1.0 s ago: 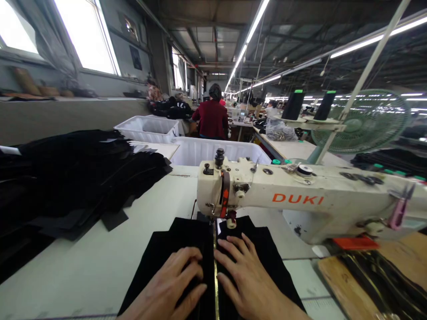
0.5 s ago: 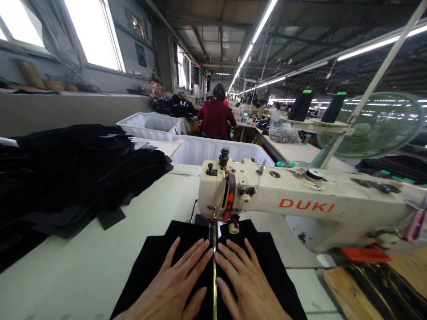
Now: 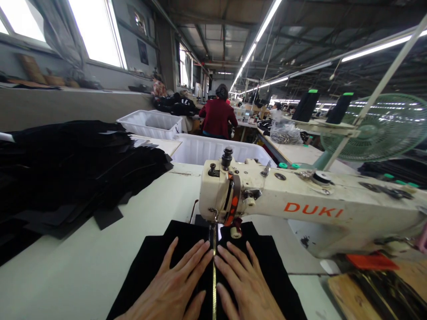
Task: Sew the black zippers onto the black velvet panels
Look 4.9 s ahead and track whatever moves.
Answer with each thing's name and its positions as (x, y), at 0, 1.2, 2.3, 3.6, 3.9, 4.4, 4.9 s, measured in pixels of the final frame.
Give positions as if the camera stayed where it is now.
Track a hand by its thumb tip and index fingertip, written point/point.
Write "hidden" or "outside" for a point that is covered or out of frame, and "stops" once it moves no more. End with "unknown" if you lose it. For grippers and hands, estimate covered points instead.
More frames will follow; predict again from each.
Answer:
plain black velvet panel: (168, 262) (162, 289) (155, 298) (164, 256) (171, 242) (177, 225) (177, 223)
black velvet panel with gold zipper: (252, 267) (250, 290) (258, 297) (254, 263) (250, 249) (248, 237) (250, 235)
left hand: (200, 289)/(218, 256) (206, 267)/(216, 239) outside outside/(217, 290) (190, 296)/(217, 264) (196, 262)/(217, 240) (198, 260)/(216, 240)
right hand: (226, 280)/(213, 259) (221, 262)/(212, 242) outside (216, 282)/(213, 292) (215, 265)/(212, 268) (219, 243)/(214, 237) (223, 229)/(218, 221)

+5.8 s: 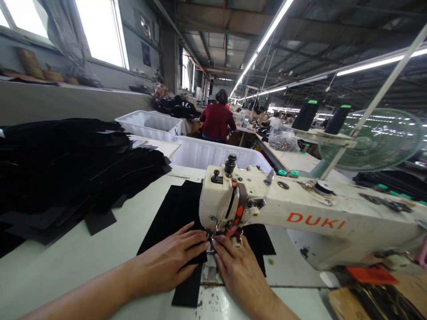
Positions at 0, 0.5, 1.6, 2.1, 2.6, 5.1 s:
plain black velvet panel: (175, 224) (176, 222) (186, 172) hidden hidden hidden
black velvet panel with gold zipper: (250, 240) (247, 238) (211, 183) hidden hidden hidden
black velvet panel with leather trim and white ribbon: hidden hidden outside outside outside (102, 308)
left hand: (193, 263)/(215, 247) (197, 260)/(211, 243) (202, 201)/(201, 184) (8, 220)/(8, 195) outside outside

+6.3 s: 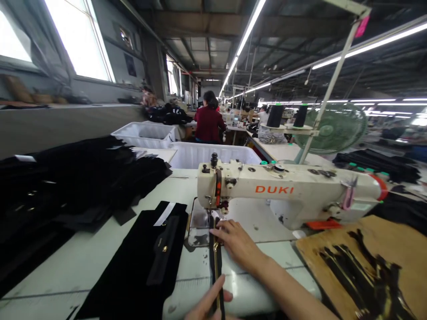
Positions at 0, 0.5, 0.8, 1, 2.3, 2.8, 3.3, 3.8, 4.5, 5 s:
black velvet panel with leather trim and white ribbon: (143, 262) (143, 262) (143, 262) (143, 262) (182, 243) (182, 242) (181, 236) (181, 235) (176, 257) (177, 261)
black zipper with gold teeth: (216, 262) (200, 254) (213, 259) (212, 256) (214, 250) (213, 248) (213, 244) (214, 245) (215, 251) (218, 259)
right hand: (224, 241)/(209, 234) (219, 234)/(209, 230) (217, 246)/(209, 235) (215, 246)/(209, 236) (215, 247)/(208, 235) (216, 246)/(210, 229) (213, 237)/(210, 222) (215, 236)/(210, 222) (230, 294)/(218, 284) (221, 304)/(211, 296)

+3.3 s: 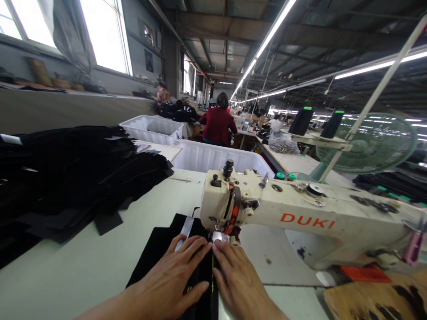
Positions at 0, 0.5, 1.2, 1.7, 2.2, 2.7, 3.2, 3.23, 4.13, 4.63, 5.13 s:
black velvet panel with leather trim and white ribbon: (172, 267) (173, 266) (160, 314) outside (159, 312) (160, 308) (164, 301) (164, 301) (156, 315) (165, 286) (171, 259)
black zipper with gold teeth: (213, 280) (213, 279) (216, 302) (220, 315) outside (217, 317) (217, 319) (216, 319) outside (213, 290) (214, 270)
left hand: (202, 282)/(215, 247) (202, 280)/(215, 247) outside/(191, 309) outside outside outside outside outside outside outside (202, 318)/(221, 302)
right hand: (214, 269)/(212, 246) (216, 267)/(211, 244) outside outside outside outside outside outside (231, 284)/(229, 291) (229, 277)/(206, 258) (231, 262)/(215, 247)

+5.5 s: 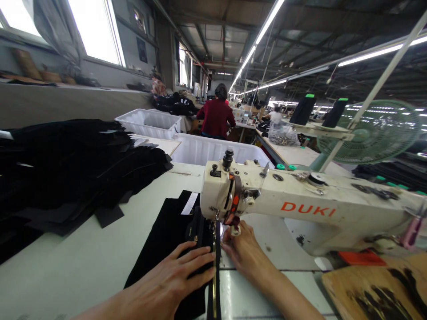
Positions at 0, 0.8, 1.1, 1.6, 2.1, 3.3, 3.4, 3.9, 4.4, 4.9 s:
black velvet panel with leather trim and white ribbon: (173, 244) (174, 249) (173, 245) (178, 223) (181, 208) (136, 296) (149, 293) (208, 281) (259, 270) (255, 268)
black zipper with gold teeth: (216, 262) (215, 271) (214, 272) (214, 239) (214, 230) (165, 250) (170, 253) (190, 263) (212, 275) (214, 272)
plain black velvet panel: hidden hidden hidden hidden hidden hidden hidden (104, 182) (157, 254) (167, 267)
left hand: outside/(225, 275) outside/(223, 278) outside/(223, 274) (201, 307)/(220, 255) (201, 279)/(218, 235) (169, 238)/(160, 244) (139, 203)/(137, 201) (109, 173)/(106, 168) (147, 279)/(147, 289) (203, 292)/(216, 256)
right hand: (228, 245)/(223, 242) (224, 222)/(222, 217) (225, 259)/(211, 251) (226, 256)/(208, 246) (226, 251)/(213, 234) (197, 279)/(192, 258) unknown

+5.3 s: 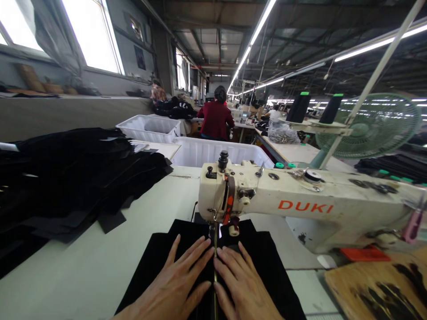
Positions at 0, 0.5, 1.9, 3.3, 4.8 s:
black velvet panel with leather trim and white ribbon: (255, 267) (254, 263) (260, 309) (260, 297) (259, 290)
black zipper with gold teeth: (216, 271) (216, 265) (214, 282) (217, 278) (216, 271)
plain black velvet panel: (172, 262) (174, 259) (162, 293) (158, 293) (158, 283)
left hand: (207, 286)/(222, 252) (206, 285)/(223, 252) outside/(214, 269) outside/(202, 315) outside/(214, 310)
right hand: (221, 279)/(210, 261) (224, 276)/(213, 260) (227, 288)/(214, 274) (226, 315)/(217, 319) (223, 311)/(220, 318)

